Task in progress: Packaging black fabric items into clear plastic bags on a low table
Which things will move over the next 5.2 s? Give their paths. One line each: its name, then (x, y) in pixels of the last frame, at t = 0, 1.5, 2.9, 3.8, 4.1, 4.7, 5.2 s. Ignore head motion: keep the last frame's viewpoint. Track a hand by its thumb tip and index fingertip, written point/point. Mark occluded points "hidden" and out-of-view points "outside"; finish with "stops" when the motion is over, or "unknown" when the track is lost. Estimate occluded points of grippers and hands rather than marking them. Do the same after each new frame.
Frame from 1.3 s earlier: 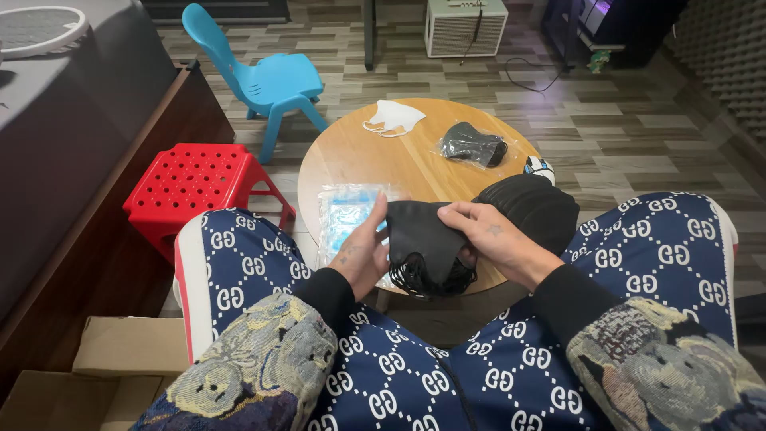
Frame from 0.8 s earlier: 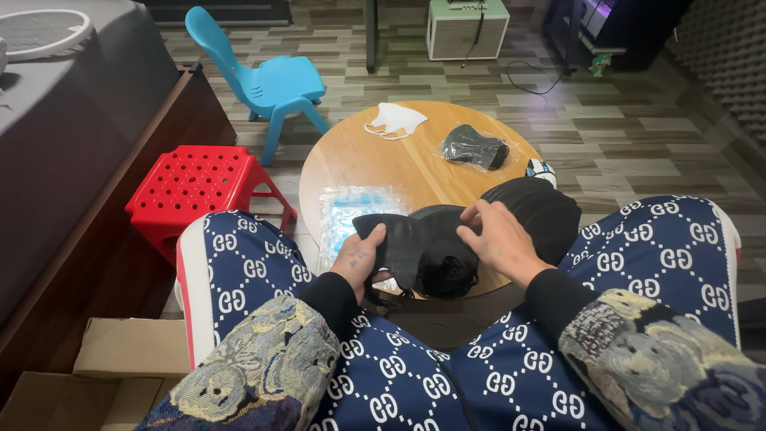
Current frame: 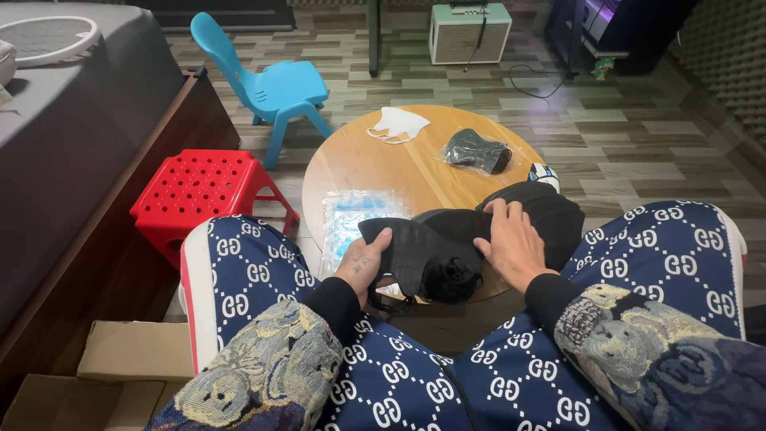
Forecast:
stack of black face masks: (402, 251) (407, 253) (424, 252) (402, 246) (401, 247) (399, 246) (404, 254)
black face mask: (460, 231) (419, 243) (428, 244) hidden hidden hidden hidden
black face mask: hidden hidden hidden (453, 231) (458, 231) (478, 226) (415, 245)
left hand: (397, 224)/(394, 238) (387, 185)/(413, 220) (415, 210)/(423, 221) (393, 224)/(395, 234) (397, 219)/(395, 230) (390, 219)/(389, 229) (413, 230)/(413, 229)
right hand: (478, 242)/(490, 213) (443, 232)/(449, 227) (438, 216)/(435, 231) (472, 250)/(480, 215) (477, 240)/(487, 216) (512, 208)/(506, 203) (438, 230)/(445, 225)

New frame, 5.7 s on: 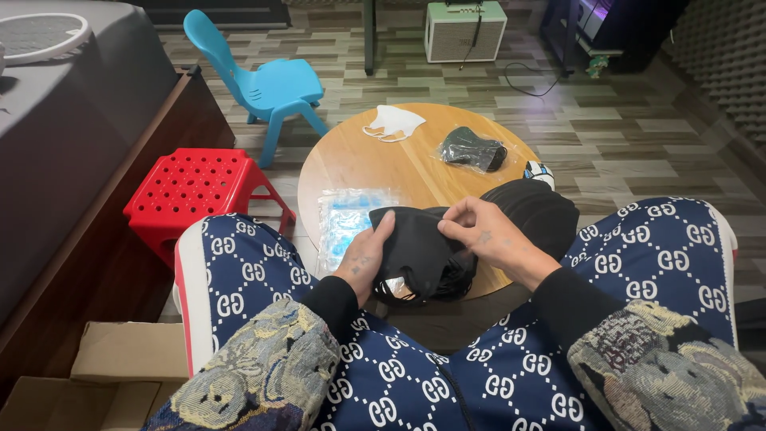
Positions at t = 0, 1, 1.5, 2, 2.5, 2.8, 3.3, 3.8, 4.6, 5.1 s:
stack of black face masks: (407, 253) (421, 248) (397, 248) (397, 249) (397, 250) (394, 245) (403, 253) (407, 252) (425, 249) (421, 252)
black face mask: hidden hidden (445, 229) (445, 229) (456, 230) (468, 224) (415, 247) (416, 243) (428, 242) hidden
left hand: (403, 206)/(401, 225) (383, 197)/(408, 203) (389, 225)/(386, 236) (392, 224)/(390, 234) (390, 225)/(386, 236) (386, 218)/(384, 230) (403, 217)/(401, 223) (392, 182)/(400, 219) (389, 204)/(406, 200) (422, 216)/(423, 232)
right hand: (438, 227)/(444, 222) (439, 215)/(433, 229) (458, 231)/(457, 225) (467, 249)/(479, 212) (475, 232)/(481, 220) (505, 211)/(502, 203) (441, 232)/(446, 230) (440, 226)/(448, 225) (438, 221)/(434, 239) (429, 221)/(429, 234)

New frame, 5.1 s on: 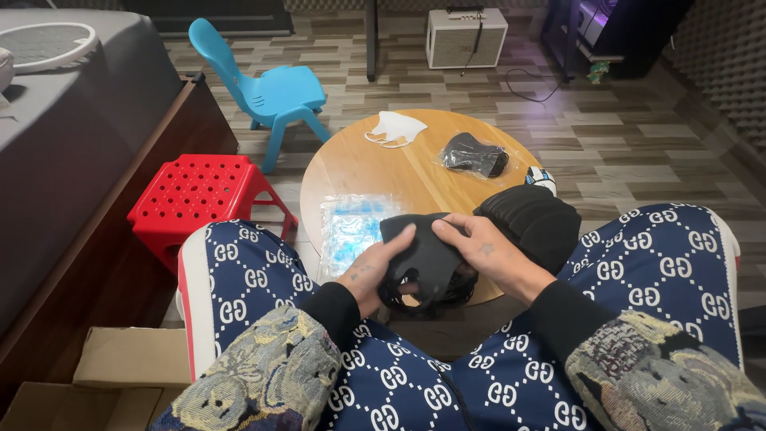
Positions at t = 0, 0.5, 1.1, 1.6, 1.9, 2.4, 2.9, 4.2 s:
stack of black face masks: (423, 257) (401, 253) (402, 253) (399, 251) (397, 248) (407, 259) (414, 258) (397, 252)
black face mask: hidden (449, 235) (456, 236) (467, 223) (464, 248) (418, 249) (424, 251) hidden
left hand: (423, 222)/(424, 237) (393, 229)/(391, 242) (395, 229)/(391, 243) (392, 225)/(391, 240) (387, 225)/(387, 237) (419, 231)/(418, 240) (408, 218)/(412, 242) (386, 228)/(383, 242)
right hand: (430, 226)/(430, 239) (465, 250)/(471, 228) (480, 242)/(488, 226) (499, 212)/(493, 205) (482, 230)/(470, 230) (442, 238)/(449, 236) (436, 225)/(437, 227) (453, 238)/(456, 228)

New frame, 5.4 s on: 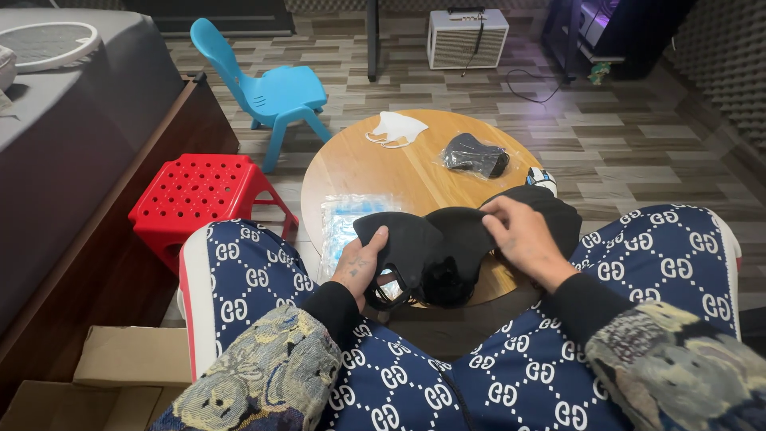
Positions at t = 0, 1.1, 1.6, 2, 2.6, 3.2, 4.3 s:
stack of black face masks: (399, 248) (406, 253) (421, 253) (423, 254) (417, 255) (399, 251) (400, 250)
black face mask: (461, 233) (417, 244) (424, 247) (425, 248) hidden hidden hidden
left hand: (391, 225)/(388, 238) (389, 187)/(412, 222) (380, 202)/(402, 205) (379, 206)/(406, 206) (411, 225)/(410, 238) (394, 223)/(390, 234) (397, 224)/(392, 235)
right hand: (485, 219)/(479, 210) (442, 230)/(448, 227) (439, 226)/(432, 238) (439, 223)/(430, 237) (435, 218)/(432, 234) (465, 259)/(474, 221) (475, 232)/(477, 222)

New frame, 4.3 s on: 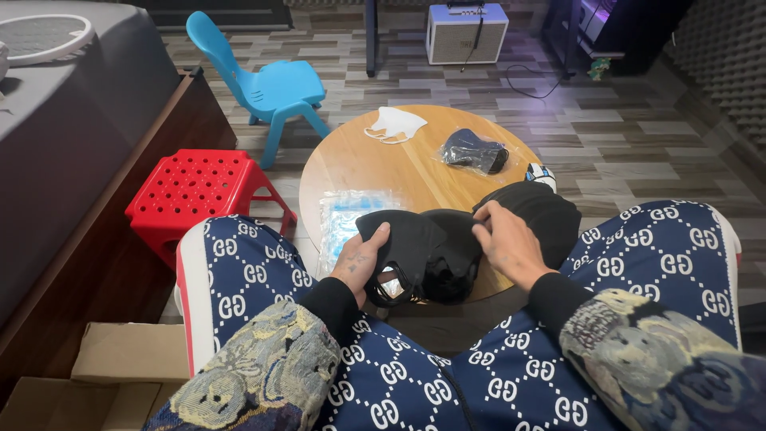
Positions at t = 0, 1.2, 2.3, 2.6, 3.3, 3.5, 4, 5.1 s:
stack of black face masks: (400, 247) (406, 252) (423, 247) (413, 250) (401, 249) stops
black face mask: (454, 233) (418, 244) (426, 241) hidden hidden hidden hidden hidden
black face mask: hidden hidden hidden hidden (453, 229) (453, 229) (456, 231) (416, 240)
left hand: (396, 221)/(392, 232) (399, 194)/(408, 225) (399, 205)/(411, 216) (405, 221)/(407, 232) (399, 224)/(392, 232) (400, 223)/(393, 231) (398, 224)/(391, 230) (412, 214)/(408, 220)
right hand: (475, 229)/(477, 218) (439, 232)/(446, 228) (441, 217)/(434, 230) (443, 211)/(444, 228) (467, 253)/(478, 213) (469, 253)/(481, 215) (477, 231)/(477, 215) (442, 229)/(451, 228)

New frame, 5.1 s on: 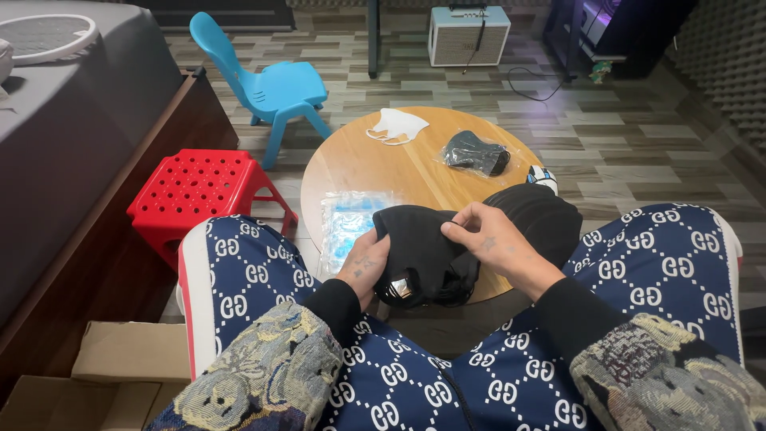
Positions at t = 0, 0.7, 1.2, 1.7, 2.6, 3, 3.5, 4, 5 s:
stack of black face masks: (408, 253) (424, 252) (425, 252) (409, 251) (402, 250) (401, 249) (393, 241) (405, 250) (428, 253)
black face mask: hidden hidden hidden hidden (456, 230) (457, 230) (458, 241) (417, 238) (430, 246)
left hand: (414, 216)/(410, 222) (382, 200)/(403, 200) (388, 202)/(409, 203) (403, 227)/(400, 234) (399, 228)/(391, 236) (398, 225)/(391, 232) (390, 215)/(383, 223) (412, 217)/(408, 225) (389, 204)/(406, 203)
right hand: (443, 231)/(452, 230) (445, 227)/(438, 243) (443, 226)/(433, 237) (450, 217)/(451, 226) (474, 249)/(487, 218) (480, 226)/(479, 219) (491, 222)/(482, 217) (451, 233)/(453, 220) (445, 224)/(437, 239)

